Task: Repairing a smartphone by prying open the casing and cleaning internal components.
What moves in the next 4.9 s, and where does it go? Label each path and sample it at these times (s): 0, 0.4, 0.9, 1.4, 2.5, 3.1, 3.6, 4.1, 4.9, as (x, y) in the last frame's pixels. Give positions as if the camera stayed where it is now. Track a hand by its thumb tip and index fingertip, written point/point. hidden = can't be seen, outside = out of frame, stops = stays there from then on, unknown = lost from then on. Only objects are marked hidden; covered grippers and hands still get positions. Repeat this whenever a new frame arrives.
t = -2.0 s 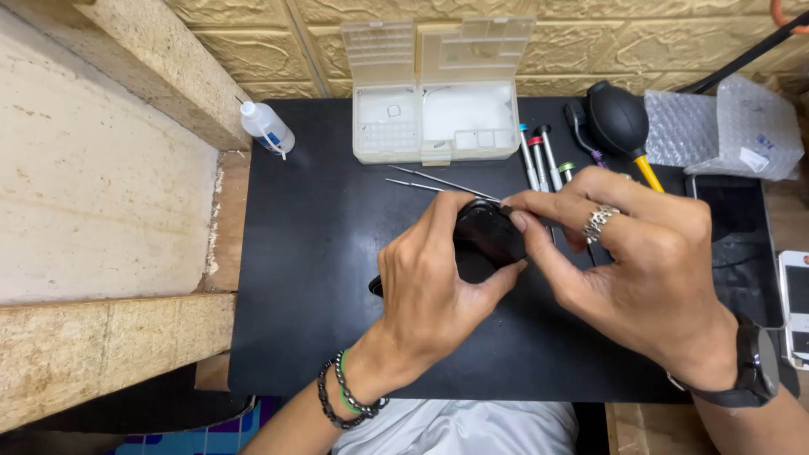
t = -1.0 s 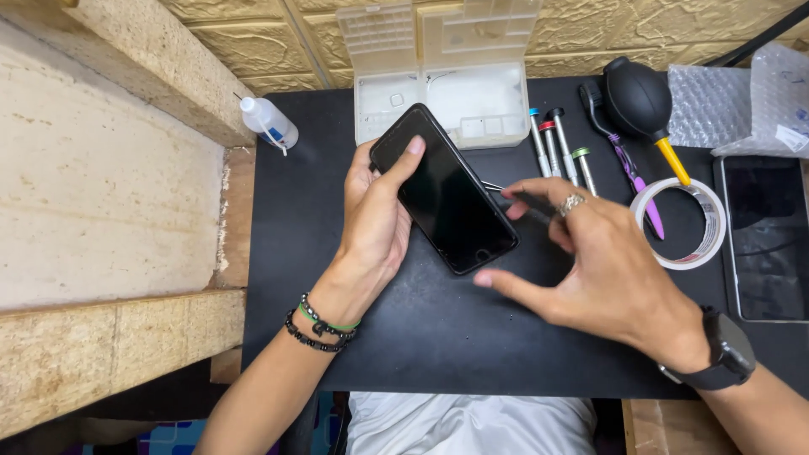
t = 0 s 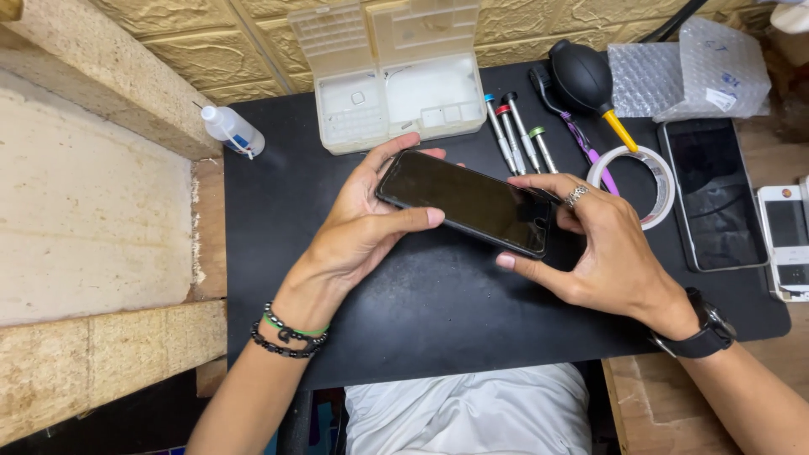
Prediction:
black smartphone: (464, 202) (454, 245) (454, 257) (452, 261) (462, 258) (471, 259) (486, 261) (494, 202) (457, 223)
flat metal pry tool: (546, 197) hidden hidden hidden (566, 278) (558, 301) (548, 291) (606, 201) (514, 173)
left hand: (435, 219)/(420, 140) (437, 292)/(424, 190) (441, 301)/(435, 217) (428, 296)/(431, 222) (421, 286)/(430, 240) (431, 290)/(437, 241) (466, 300)/(461, 238) (538, 228)/(485, 176) (412, 168)/(515, 198)
right hand: (502, 262)/(513, 182) (492, 298)/(493, 206) (493, 304)/(487, 216) (492, 310)/(485, 219) (557, 275)/(536, 243) (544, 296)/(536, 282) (545, 295)/(538, 279) (607, 206)/(617, 182) (531, 171)/(516, 163)

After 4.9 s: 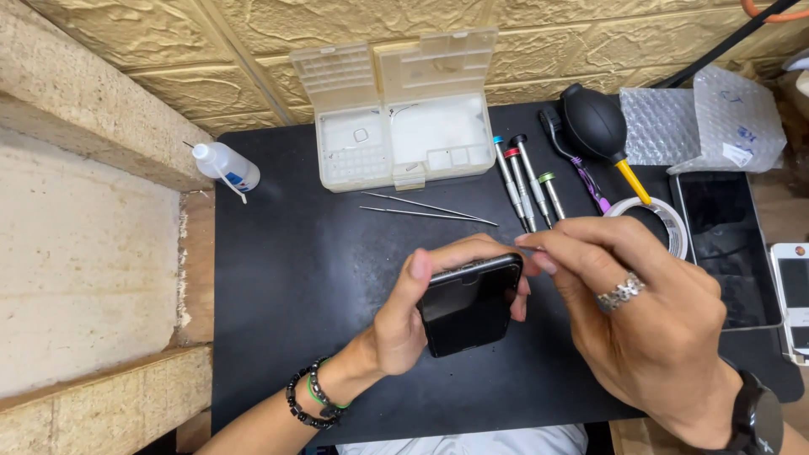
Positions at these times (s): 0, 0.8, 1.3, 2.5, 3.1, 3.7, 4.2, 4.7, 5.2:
black smartphone: (468, 307) (470, 315) (473, 318) (472, 319) (472, 324) (471, 321) (465, 326) (469, 324) (463, 329)
flat metal pry tool: (531, 250) (539, 271) (536, 281) (536, 275) (529, 277) (517, 275) (492, 280) (515, 277) (491, 286)
left hand: (421, 251)/(530, 275) (452, 272)/(534, 284) (456, 279)/(543, 290) (457, 277)/(535, 298) (461, 277)/(534, 304) (459, 272)/(531, 300) (457, 268)/(516, 310) (462, 264)/(531, 298) (456, 265)/(516, 310)
right hand: (550, 249)/(534, 240) (559, 273)/(549, 266) (555, 273)/(537, 277) (543, 273)/(540, 256) (538, 277)/(524, 259) (525, 273)/(517, 262) (507, 279)/(490, 269) (523, 286)/(514, 265) (510, 297)/(492, 275)

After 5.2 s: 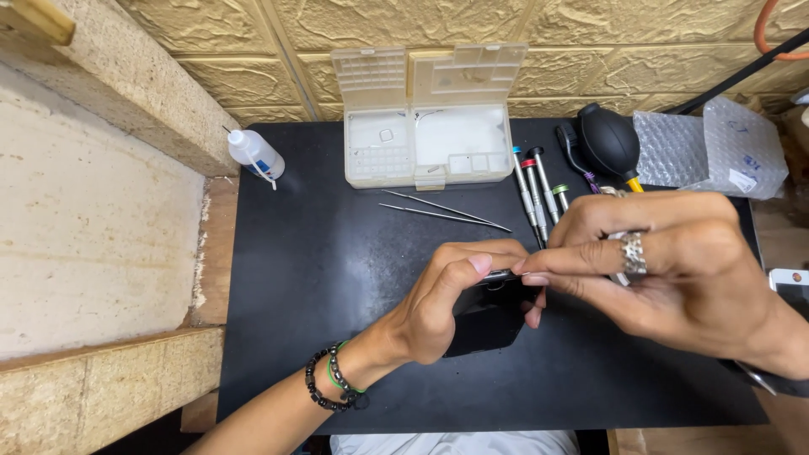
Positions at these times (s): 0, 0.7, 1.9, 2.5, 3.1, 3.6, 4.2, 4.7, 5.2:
flat metal pry tool: (521, 276) (531, 266) (522, 280) (516, 279) (518, 272) (554, 275) (560, 270) (560, 272) (553, 266)
left hand: (487, 255)/(537, 304) (483, 245)/(544, 297) (489, 259)/(540, 304) (488, 260)/(542, 301) (489, 266)/(552, 297) (482, 259)/(551, 280) (478, 264)/(553, 287) (481, 259)/(549, 287) (477, 259)/(543, 288)
right hand: (538, 288)/(524, 264) (546, 273)/(532, 256) (544, 279)/(529, 267) (552, 270)/(526, 269) (529, 276)/(537, 289) (581, 277)/(553, 267) (586, 272)/(555, 257) (578, 276)/(549, 257) (566, 265)/(549, 252)

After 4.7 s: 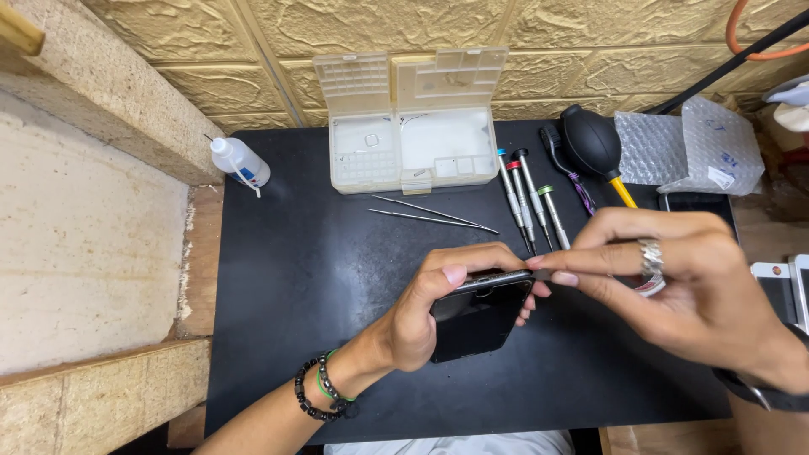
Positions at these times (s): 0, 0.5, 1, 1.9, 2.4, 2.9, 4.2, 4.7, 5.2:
black smartphone: (477, 318) (475, 319) (476, 321) (478, 321) (489, 308) (491, 309) (475, 316) stops
flat metal pry tool: (545, 274) (539, 268) (541, 276) (542, 275) (531, 263) hidden (520, 279) (511, 280) (503, 279)
left hand: (466, 264)/(535, 290) (462, 264)/(530, 291) (464, 271)/(533, 291) (464, 274)/(532, 296) (466, 259)/(529, 287) (468, 260)/(525, 287) (454, 254)/(528, 289) (459, 259)/(531, 293) (461, 265)/(519, 303)
right hand: (562, 278)/(534, 260) (551, 267)/(534, 254) (560, 273)/(540, 266) (563, 273)/(542, 260) (539, 260)/(532, 252) (536, 267)/(526, 248) (547, 270)/(520, 262) (531, 274)/(507, 266) (526, 280)/(500, 276)

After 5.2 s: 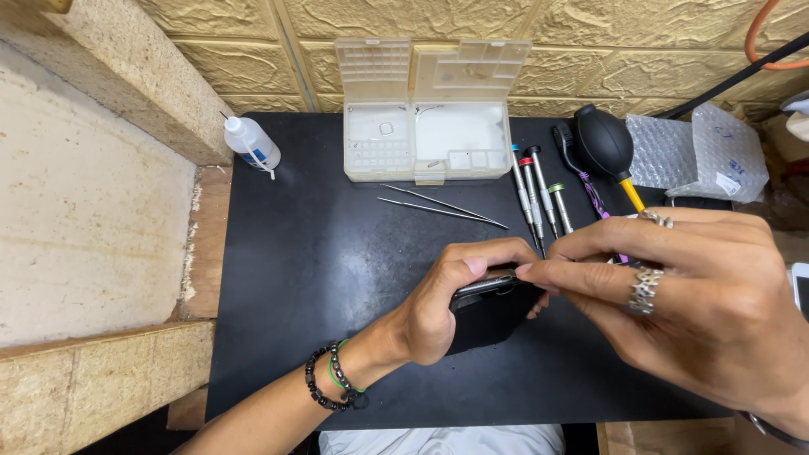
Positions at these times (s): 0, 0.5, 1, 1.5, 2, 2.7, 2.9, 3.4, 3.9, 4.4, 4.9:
black smartphone: (490, 315) (489, 316) (484, 317) (482, 317) (476, 324) (483, 321) (490, 317) (465, 282) (454, 279) (458, 276) (466, 302)
flat metal pry tool: (526, 272) (518, 271) hidden hidden hidden (474, 293) (495, 276) (582, 253) (520, 303) (550, 283) (570, 255)
left hand: (484, 257)/(536, 298) (482, 259)/(543, 289) (483, 255)/(521, 304) (481, 255)/(516, 302) (480, 261)/(534, 298) (483, 260)/(528, 311) (484, 249)/(541, 293) (410, 181)/(509, 237) (376, 185)/(467, 215) (405, 184)/(484, 214) (514, 182)/(530, 291)
right hand: (550, 274)/(524, 269) (530, 276)/(507, 270) (518, 294)/(501, 282) (510, 296)/(495, 277) (502, 308)/(467, 287) (491, 294)/(468, 286) (511, 278)/(494, 262) (575, 261)/(561, 246) (485, 376)/(500, 293) (514, 328)/(518, 290) (532, 291)/(535, 248)

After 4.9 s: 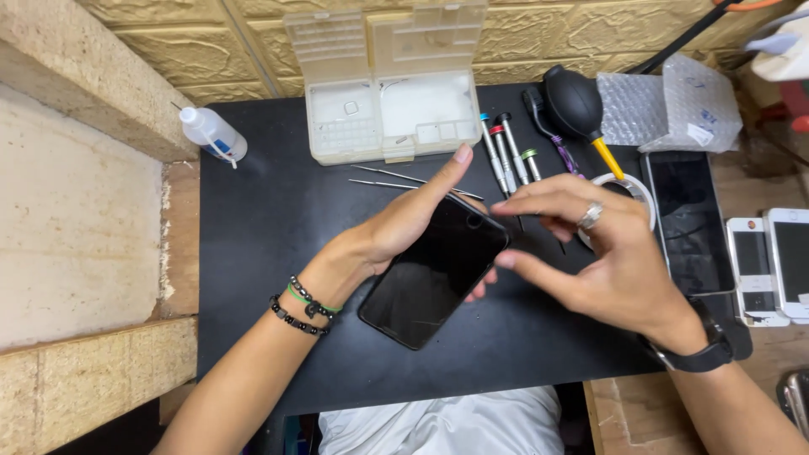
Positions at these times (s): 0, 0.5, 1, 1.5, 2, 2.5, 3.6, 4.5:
black smartphone: (434, 272) (453, 300) (475, 295) (456, 267) (457, 269) (442, 263) stops
flat metal pry tool: (531, 215) (545, 269) (533, 272) (521, 253) (515, 253) (527, 259) (536, 264) (546, 305)
left hand: (470, 146)/(497, 256) (541, 193)/(471, 229) (468, 339)/(492, 244) (465, 309)/(474, 210) (462, 299)/(470, 228) (451, 297)/(479, 222) (483, 272)/(505, 226) (482, 265)/(504, 235)
right hand: (497, 255)/(496, 211) (505, 322)/(515, 242) (502, 327)/(505, 250) (491, 297)/(502, 226) (492, 296)/(498, 229) (501, 293)/(505, 235) (506, 294)/(510, 242) (525, 312)/(530, 293)

